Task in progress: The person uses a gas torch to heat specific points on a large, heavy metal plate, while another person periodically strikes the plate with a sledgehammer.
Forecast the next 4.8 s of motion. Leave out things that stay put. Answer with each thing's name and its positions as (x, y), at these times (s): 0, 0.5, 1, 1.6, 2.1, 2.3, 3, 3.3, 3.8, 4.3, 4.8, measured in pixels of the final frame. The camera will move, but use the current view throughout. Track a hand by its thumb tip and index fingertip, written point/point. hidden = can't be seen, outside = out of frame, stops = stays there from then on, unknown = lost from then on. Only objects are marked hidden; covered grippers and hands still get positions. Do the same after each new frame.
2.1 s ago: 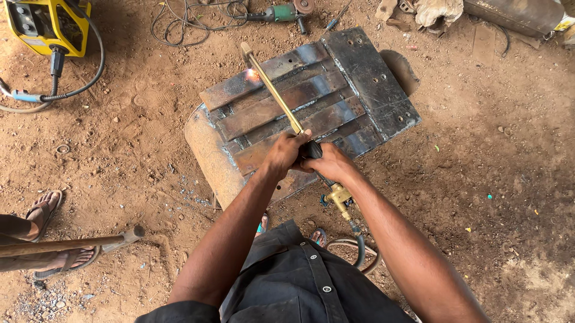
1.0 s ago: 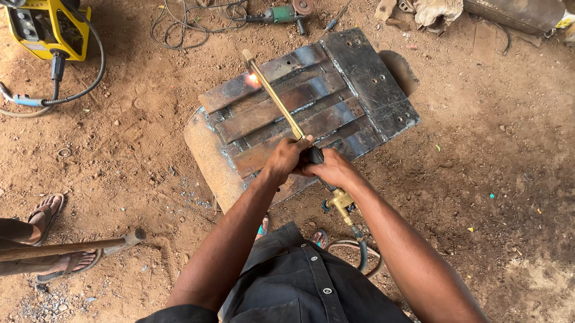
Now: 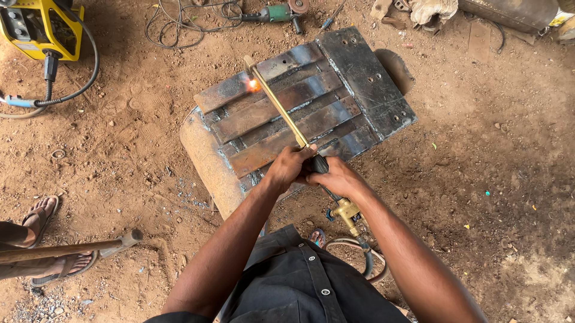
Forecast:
brass gas torch with black handle: (300, 140) (290, 127) (300, 142) (294, 134) (297, 139) (301, 146) (295, 132) (295, 133) (304, 147) (293, 133) (301, 145)
left hand: (314, 146)/(315, 161) (301, 130)/(304, 146) (313, 147)/(313, 162) (306, 137)/(307, 155) (308, 143)/(307, 159) (313, 151)/(314, 167) (306, 137)/(307, 153) (305, 136)/(307, 152) (316, 152)/(316, 168) (305, 136)/(306, 153) (313, 149)/(314, 165)
right hand: (311, 180)/(313, 179) (300, 165)/(305, 164) (311, 181)/(313, 179) (304, 173)/(307, 169) (308, 179)/(311, 175) (313, 186)/(316, 182) (304, 172)/(308, 170) (304, 172)/(308, 169) (314, 186)/(316, 182) (304, 172)/(307, 169) (313, 185)/(314, 182)

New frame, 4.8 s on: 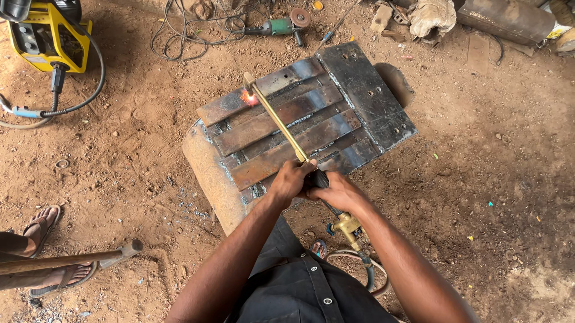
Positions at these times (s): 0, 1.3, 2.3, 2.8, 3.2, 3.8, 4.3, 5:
brass gas torch with black handle: (301, 155) (302, 155) (294, 144) (302, 155) (293, 144) (300, 154) stops
left hand: (313, 159)/(314, 175) (314, 159)/(315, 175) (305, 148)/(307, 164) (314, 159)/(315, 174) (304, 148)/(305, 164) (311, 158)/(312, 173) (306, 153)/(308, 169) (308, 154)/(309, 170)
right hand: (312, 195)/(314, 192) (313, 194)/(316, 191) (302, 183)/(306, 178) (312, 193)/(315, 189) (302, 183)/(305, 178) (310, 193)/(313, 189) (305, 187)/(307, 183) (307, 190)/(309, 185)

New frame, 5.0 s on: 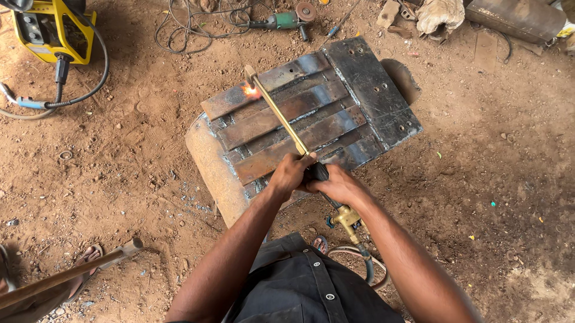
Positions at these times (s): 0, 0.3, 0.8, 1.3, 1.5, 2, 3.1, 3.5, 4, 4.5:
brass gas torch with black handle: (301, 149) (305, 153) (297, 140) (303, 151) (307, 158) (297, 145) (281, 139) (278, 141) (288, 148) (298, 168)
left hand: (313, 152)/(313, 169) (317, 158)/(318, 174) (308, 144)/(307, 161) (315, 156)/(316, 171) (317, 162)/(319, 177) (306, 149)/(309, 164) (291, 147)/(294, 152) (286, 146)/(289, 154) (296, 158)/(297, 165) (308, 176)/(309, 183)
right hand: (310, 188)/(313, 184) (315, 193)/(317, 188) (306, 180)/(309, 176) (314, 192)/(316, 188) (317, 198)/(319, 192) (305, 185)/(315, 174) (299, 185)/(304, 159) (297, 183)/(301, 161) (304, 194)/(310, 172) (313, 213)/(321, 191)

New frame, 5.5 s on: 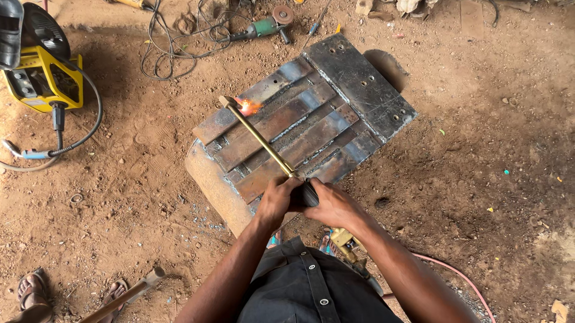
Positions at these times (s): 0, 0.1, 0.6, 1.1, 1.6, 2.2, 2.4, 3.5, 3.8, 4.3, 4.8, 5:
brass gas torch with black handle: (289, 171) (290, 175) (280, 161) (285, 165) (289, 167) (284, 160) (288, 167) (282, 158) (292, 172) (281, 162) (285, 165) (289, 171)
left hand: (297, 179)/(301, 185) (299, 181)/(303, 187) (288, 167)/(293, 173) (292, 172)/(297, 178) (297, 174)/(301, 180) (290, 168)/(295, 173) (296, 173)/(302, 180) (289, 165)/(294, 171) (298, 178)/(303, 182) (288, 168)/(291, 173) (292, 172)/(297, 180) (297, 177)/(302, 184)
right hand: (308, 212)/(314, 189) (309, 215)/(316, 193) (301, 202)/(307, 181) (305, 207)/(311, 185) (308, 208)/(313, 186) (304, 201)/(310, 180) (307, 208)/(314, 187) (304, 200)/(309, 178) (311, 213)/(316, 191) (300, 201)/(306, 182) (306, 206)/(311, 185) (309, 212)/(315, 191)

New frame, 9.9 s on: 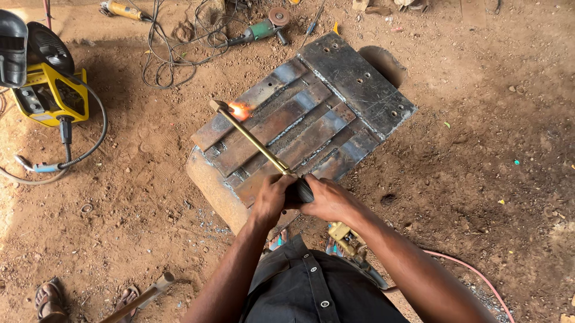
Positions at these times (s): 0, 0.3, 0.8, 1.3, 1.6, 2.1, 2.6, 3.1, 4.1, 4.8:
brass gas torch with black handle: (284, 170) (290, 173) (276, 160) (285, 171) (293, 175) (279, 161) (286, 169) (284, 170) (293, 175) (278, 162)
left hand: (289, 174)/(296, 182) (297, 179)/(304, 186) (282, 167)/(289, 174) (292, 177)/(299, 184) (300, 182)/(306, 188) (286, 166)/(291, 174) (293, 175)/(300, 183) (291, 176)/(297, 184) (300, 181)/(306, 188) (286, 168)/(292, 175)

